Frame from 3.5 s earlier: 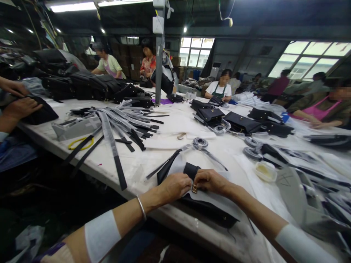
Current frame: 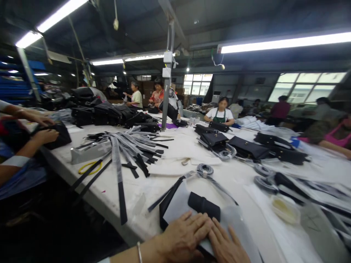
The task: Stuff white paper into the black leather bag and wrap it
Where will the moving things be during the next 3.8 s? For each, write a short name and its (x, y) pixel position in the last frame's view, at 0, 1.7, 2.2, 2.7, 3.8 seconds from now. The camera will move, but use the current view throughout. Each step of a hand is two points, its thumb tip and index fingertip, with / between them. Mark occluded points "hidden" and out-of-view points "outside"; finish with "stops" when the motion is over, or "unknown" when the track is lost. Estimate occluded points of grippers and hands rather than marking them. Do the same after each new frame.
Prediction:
small white foam pad: (171, 168) (170, 165) (190, 174) (197, 213) (203, 217)
right hand: (216, 248)/(204, 225) (173, 176)/(168, 170) (197, 177)/(193, 174) (207, 213)/(201, 208) (207, 252)/(205, 218)

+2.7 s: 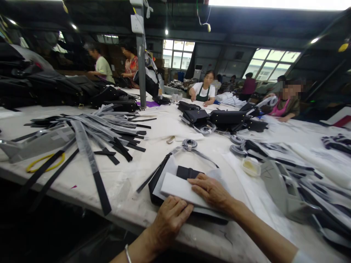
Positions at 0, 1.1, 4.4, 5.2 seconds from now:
small white foam pad: (185, 190) (191, 191) (202, 192) (198, 193)
left hand: (188, 215)/(194, 206) (187, 204)/(194, 195) (192, 199)/(198, 193) (194, 203)/(200, 193)
right hand: (193, 186)/(187, 182) (194, 215)/(191, 189) unknown

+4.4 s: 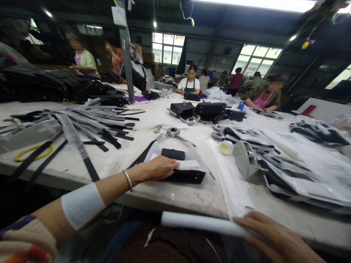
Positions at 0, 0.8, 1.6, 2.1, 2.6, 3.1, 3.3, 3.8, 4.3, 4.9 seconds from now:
black leather bag with tissue cover: (172, 165) (172, 164) (170, 163) (169, 162) (169, 157) (165, 154) (164, 151) (162, 148) stops
small white foam pad: (175, 163) (174, 165) (172, 165) (172, 163) (170, 155) (165, 152) (162, 150) (159, 146) (160, 143) (162, 142)
long white foam sheet: hidden (173, 178) (169, 175) (167, 174) (165, 166) (165, 164) (164, 161) (162, 156) (163, 153) (165, 152)
translucent white paper strip: hidden hidden hidden hidden hidden hidden (231, 172) (227, 181) (213, 175) (194, 186)
left hand: (171, 172)/(177, 168) (173, 176)/(179, 168) (168, 176)/(177, 169) (169, 173)/(178, 167) (168, 165)/(174, 157) (159, 161)/(169, 156) (155, 159)/(165, 152) (153, 155)/(161, 146) (154, 154)/(161, 144) (155, 154)/(163, 143)

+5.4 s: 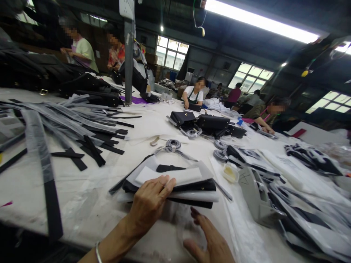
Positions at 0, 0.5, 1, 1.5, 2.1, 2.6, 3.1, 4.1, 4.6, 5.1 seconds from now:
black leather bag with tissue cover: (169, 183) (176, 193) (178, 192) (176, 190) (169, 195) stops
small white foam pad: (169, 176) (182, 197) (182, 195) (177, 193) (170, 196) stops
long white foam sheet: (170, 196) (172, 213) (173, 211) (172, 209) (167, 217) (163, 220) (161, 217) (162, 219) stops
translucent white paper strip: (184, 219) (184, 219) (203, 186) (200, 185) (192, 193) (188, 204) (189, 205) (187, 242) (187, 197) (188, 198)
left hand: (161, 191)/(175, 180) (181, 213)/(189, 205) (181, 208)/(187, 203) (173, 206)/(181, 201) (164, 211)/(175, 206) (176, 228)/(174, 213) (185, 210)/(192, 200) (186, 208)/(189, 208) unknown
right hand: (189, 241)/(189, 211) (201, 237)/(197, 240) (198, 172)/(194, 173) (204, 178)/(197, 172) (202, 198)/(197, 192) (189, 223)/(187, 218) (193, 230)/(193, 205) outside (189, 181)/(185, 181) (189, 180)/(191, 185)

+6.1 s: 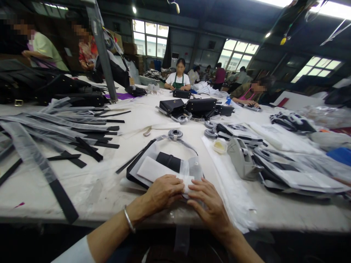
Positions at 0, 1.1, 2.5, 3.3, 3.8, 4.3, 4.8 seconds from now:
translucent white paper strip: (185, 180) (183, 207) (185, 174) stops
piece of clear tape: hidden hidden hidden hidden (251, 157) (258, 177) (187, 183)
right hand: (190, 203)/(188, 199) (189, 216)/(178, 220) (184, 174)/(187, 175) (263, 157)/(262, 162) (251, 151)/(252, 156) (259, 177)/(266, 186) (190, 183)/(190, 183)

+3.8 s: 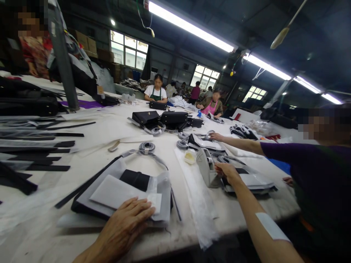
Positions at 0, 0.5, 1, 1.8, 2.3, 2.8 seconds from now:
long white foam sheet: (112, 222) (114, 222) (120, 223) stops
piece of clear tape: (215, 167) (220, 185) (151, 206) (153, 204) hidden hidden
left hand: (146, 219)/(155, 211) (145, 221)/(156, 210) (150, 225)/(156, 214) (149, 222)/(156, 212) (149, 224)/(154, 215) (145, 226)/(149, 214)
right hand: (214, 161)/(215, 165) (221, 185)/(226, 193) (154, 205)/(155, 205) (153, 200)/(150, 190) (152, 181)/(151, 183) (142, 231)/(138, 219)

